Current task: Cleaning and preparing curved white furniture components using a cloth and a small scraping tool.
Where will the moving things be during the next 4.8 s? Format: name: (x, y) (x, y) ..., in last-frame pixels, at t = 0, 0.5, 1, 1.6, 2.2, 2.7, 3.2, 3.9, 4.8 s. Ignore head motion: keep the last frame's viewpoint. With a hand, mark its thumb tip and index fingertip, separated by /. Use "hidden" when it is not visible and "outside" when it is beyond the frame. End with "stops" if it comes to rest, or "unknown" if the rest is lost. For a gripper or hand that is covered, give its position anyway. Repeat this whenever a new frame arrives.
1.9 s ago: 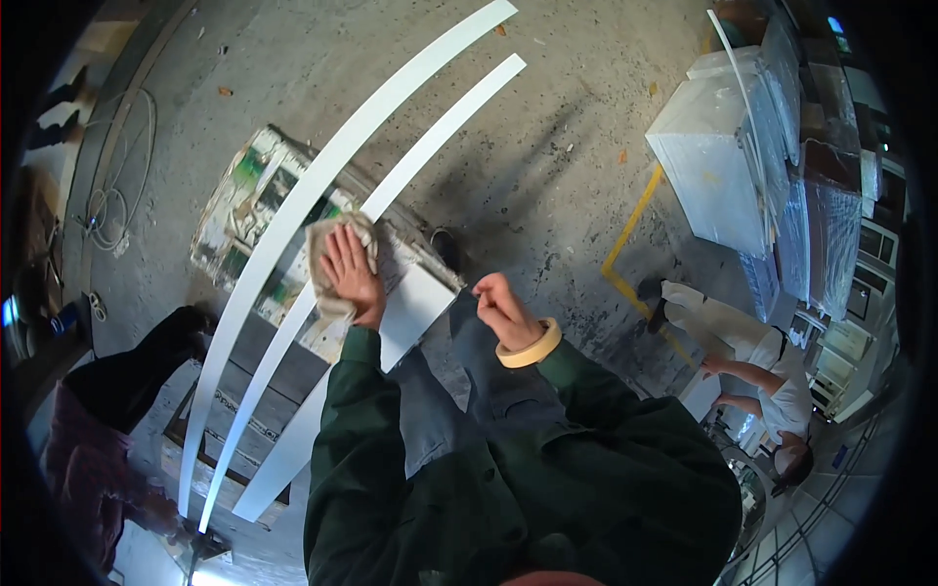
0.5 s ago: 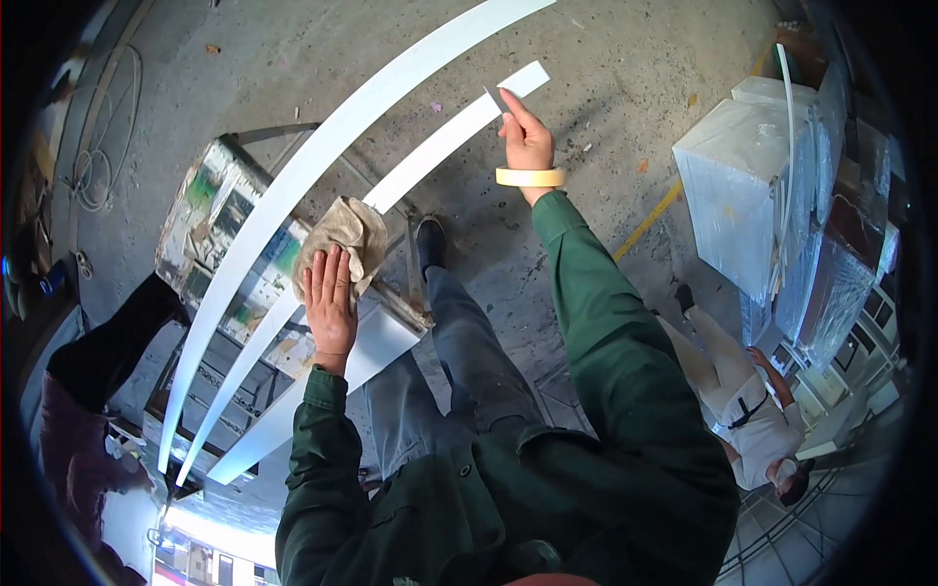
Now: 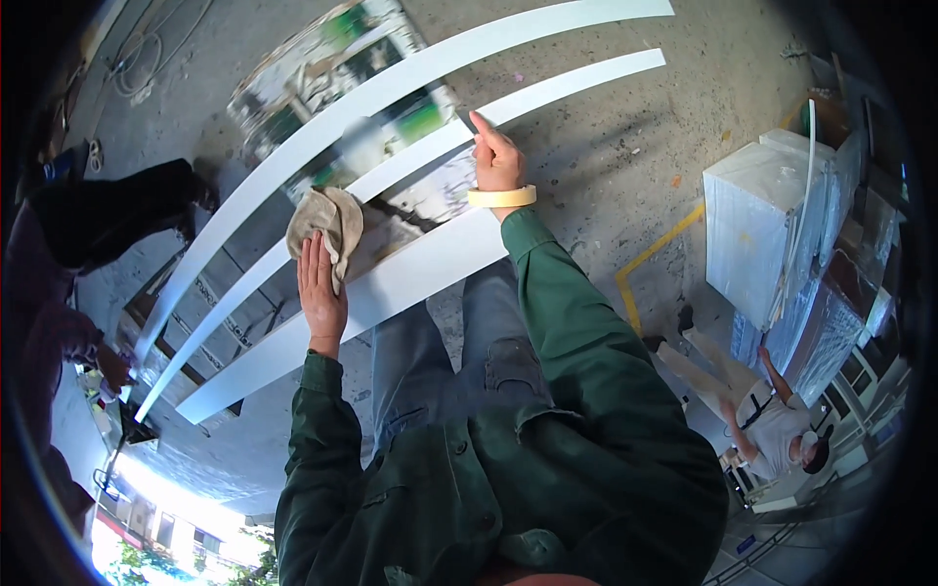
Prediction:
beige cleaning cloth: (327, 230) (254, 329) (298, 245) (183, 355) (208, 405) (347, 323) (352, 338) (321, 510) (250, 502)
small metal scraper blade: (466, 123) (329, 214) (436, 220) (272, 316) (308, 395) (400, 407) (395, 405) hidden hidden
clear plastic bottle with blue cap: hidden hidden hidden (276, 388) (276, 388) hidden hidden hidden (321, 502)
left hand: (332, 274)/(323, 238) (255, 351)/(241, 341) (313, 268)/(283, 243) (193, 365)/(172, 359) (216, 421)/(209, 407) (349, 339)/(349, 330) (354, 346)/(357, 339) (310, 533)/(308, 539) (262, 510)/(253, 496)
right hand: (483, 136)/(476, 111) (340, 228)/(330, 207) (443, 237)/(443, 214) (278, 332)/(276, 314) (309, 400)/(306, 396) (395, 412)/(392, 409) (397, 401)/(390, 398) (331, 488)/(325, 484) (339, 526)/(328, 513)

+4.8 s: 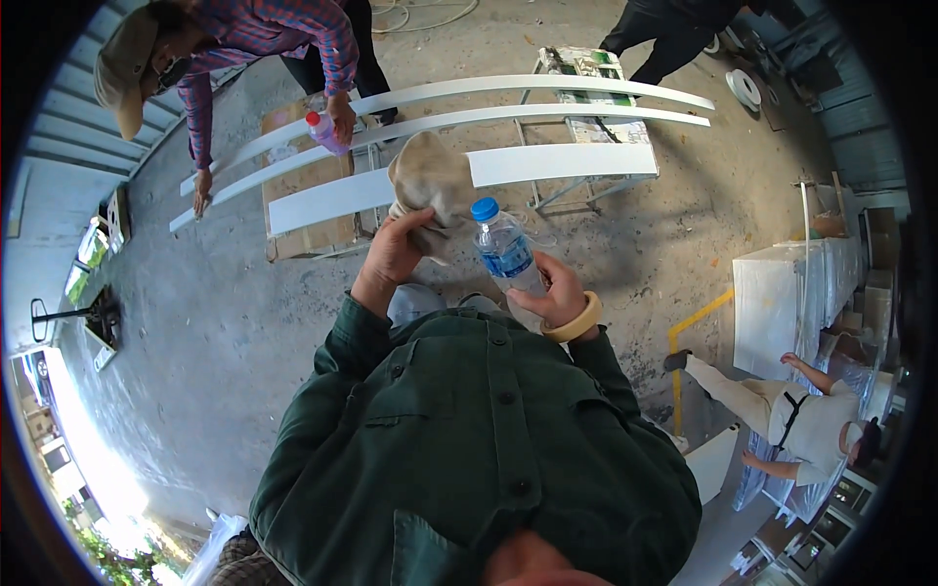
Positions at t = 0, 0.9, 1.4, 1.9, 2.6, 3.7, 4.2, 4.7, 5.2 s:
beige cleaning cloth: (431, 188) (419, 238) (460, 257) (459, 265) (394, 245) (248, 261) (250, 262) (251, 260) (248, 203)
clear plastic bottle with blue cap: (507, 252) (504, 274) (520, 279) (522, 271) (442, 273) (277, 269) (283, 266) (292, 263) (384, 255)
left hand: (424, 215)/(431, 194) (407, 236)/(416, 213) (457, 262)/(463, 237) (450, 272)/(456, 254) (375, 251)/(389, 241) (230, 262)/(251, 253) (229, 263)/(251, 252) (224, 257)/(249, 247) (232, 199)/(243, 198)
right hand: (514, 293)/(518, 258) (505, 309)/(508, 275) (520, 321)/(510, 276) (528, 314)/(519, 273) (469, 301)/(475, 274) (280, 283)/(289, 259) (285, 280)/(296, 261) (303, 285)/(310, 253) (372, 270)/(391, 246)

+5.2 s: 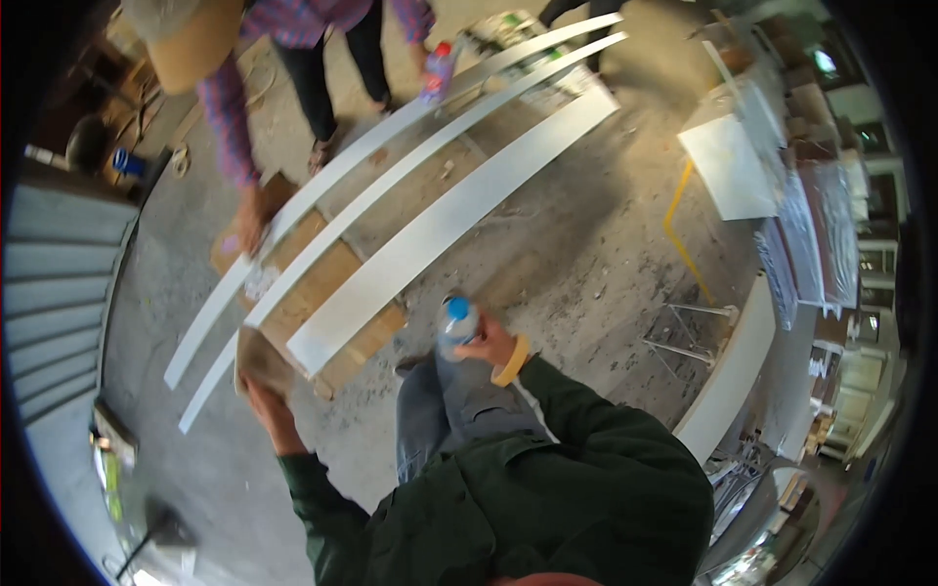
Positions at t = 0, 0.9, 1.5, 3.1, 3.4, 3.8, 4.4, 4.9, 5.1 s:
beige cleaning cloth: (262, 363) (315, 240) (351, 215) (194, 409) (203, 398) (191, 432) (202, 476) (169, 422) (168, 362)
small metal scraper blade: hidden hidden hidden (349, 231) (286, 291) (229, 353) (185, 428) (222, 395) (257, 357)
clear plastic bottle with blue cap: (457, 328) (449, 265) (449, 271) hidden hidden hidden hidden hidden hidden
left hand: (245, 372)/(251, 361) (332, 266)/(328, 233) (366, 246)/(363, 211) (211, 403)/(194, 396) (220, 391)/(202, 384) (191, 430)/(186, 426) (191, 480)/(197, 475) (167, 430)/(168, 422) (180, 372)/(164, 361)
right hand: (460, 351)/(460, 316) (453, 281)/(456, 263) (459, 284)/(462, 269) (355, 244)/(351, 227) (296, 301)/(285, 285) (243, 363)/(228, 347) (197, 436)/(184, 425) (226, 409)/(225, 407) (254, 373)/(254, 378)

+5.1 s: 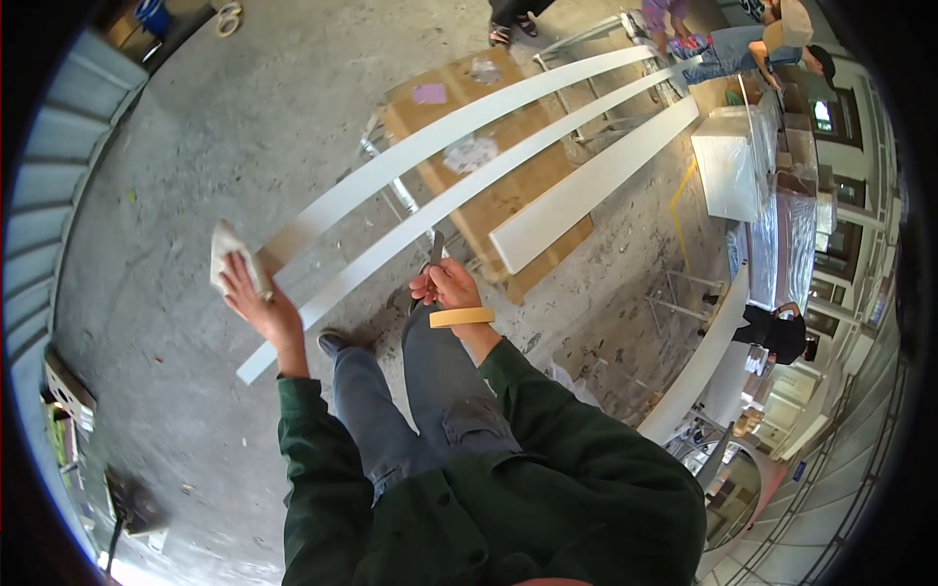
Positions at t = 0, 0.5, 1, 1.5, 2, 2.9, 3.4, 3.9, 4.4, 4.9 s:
beige cleaning cloth: (237, 261) (460, 97) (328, 186) (336, 185) (337, 186) (337, 187) (241, 273) (212, 389) (219, 406) (211, 418)
small metal scraper blade: (437, 248) (528, 208) (535, 138) (539, 83) (542, 80) (472, 103) (397, 141) (295, 218) (250, 261) (227, 296)
left hand: (259, 278)/(231, 259) (475, 120)/(486, 87) (349, 202)/(358, 162) (351, 206)/(356, 166) unknown
right hand: (426, 270)/(421, 278) (522, 221)/(518, 227) (505, 139)/(504, 139) (540, 97)/(543, 80) (541, 94)/(544, 79) (484, 120)/(479, 96) (413, 165)/(404, 136) (319, 238)/(303, 209) (274, 279)/(253, 254) (253, 307)/(233, 283)

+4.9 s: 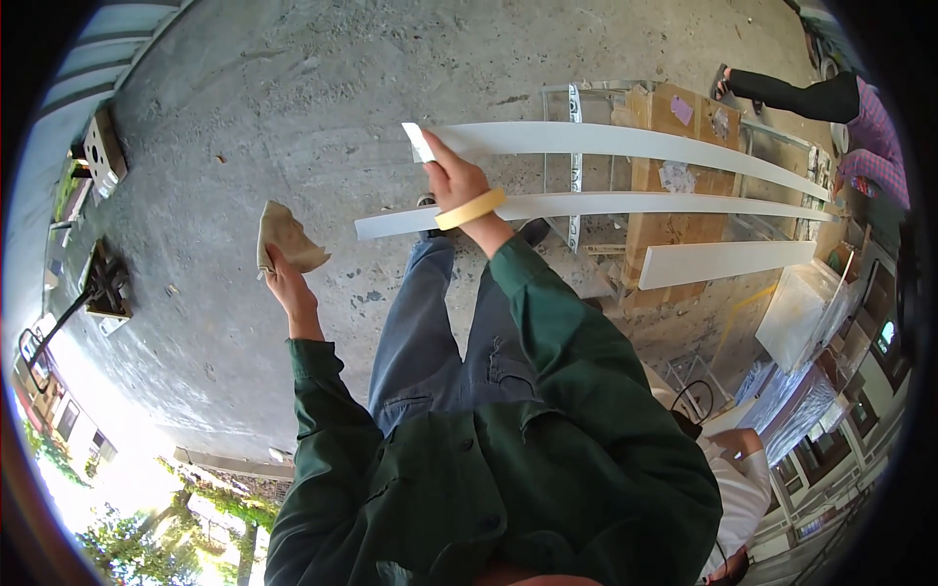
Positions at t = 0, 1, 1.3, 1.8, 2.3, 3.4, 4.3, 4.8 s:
beige cleaning cloth: (287, 240) (453, 62) (449, 69) (444, 80) (365, 127) (421, 71) (610, 87) (288, 123)
small metal scraper blade: (413, 136) (758, 167) (758, 155) (708, 131) (586, 93) (532, 155) (698, 263) (686, 230)
left hand: (269, 242)/(274, 233) (449, 97)/(488, 70) unknown
right hand: (433, 164)/(432, 129) (749, 173)/(758, 167) (758, 167)/(765, 158) (707, 150)/(713, 132) (593, 122)/(598, 95) (532, 177)/(543, 151) (696, 274)/(702, 261) (685, 243)/(691, 224)

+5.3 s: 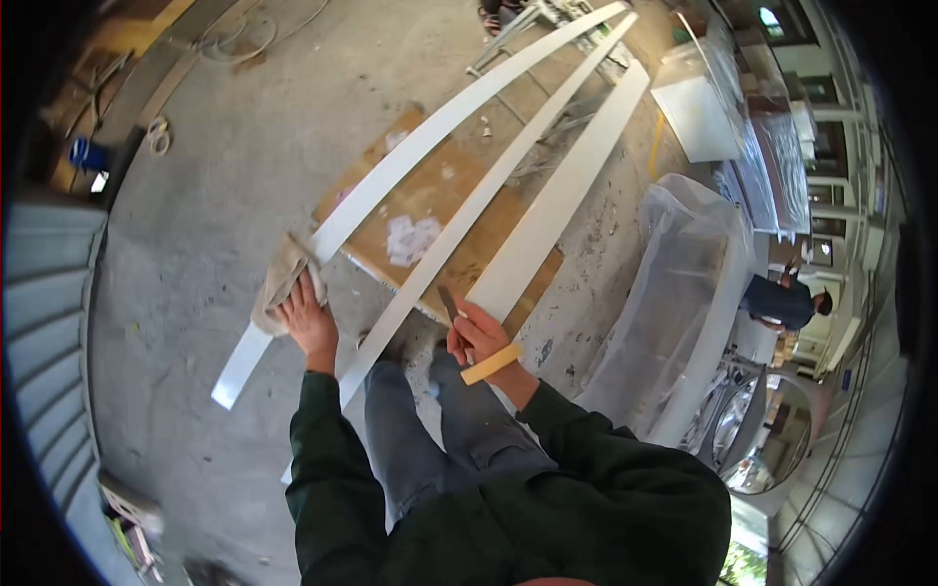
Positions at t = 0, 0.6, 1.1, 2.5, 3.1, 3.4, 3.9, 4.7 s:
beige cleaning cloth: (287, 281) (348, 176) (388, 150) (482, 76) (487, 72) (472, 83) (379, 158) (349, 200)
small metal scraper blade: (448, 303) (573, 278) (654, 249) (575, 24) (566, 31) (550, 42) (507, 72) (435, 145)
left hand: (321, 298)/(300, 265) (374, 183)/(364, 157) (411, 140)/(385, 130) (490, 92)/(482, 65) (496, 87)/(488, 61) (484, 96)/(474, 73) (400, 168)/(378, 152) (378, 203)/(354, 187)
right hand: (460, 321)/(449, 300) (578, 287)/(573, 291) (656, 256)/(653, 258) (578, 30)/(577, 21) (575, 42)/(568, 31) (560, 51)/(552, 40) (521, 83)/(510, 67) (454, 153)/(435, 134)

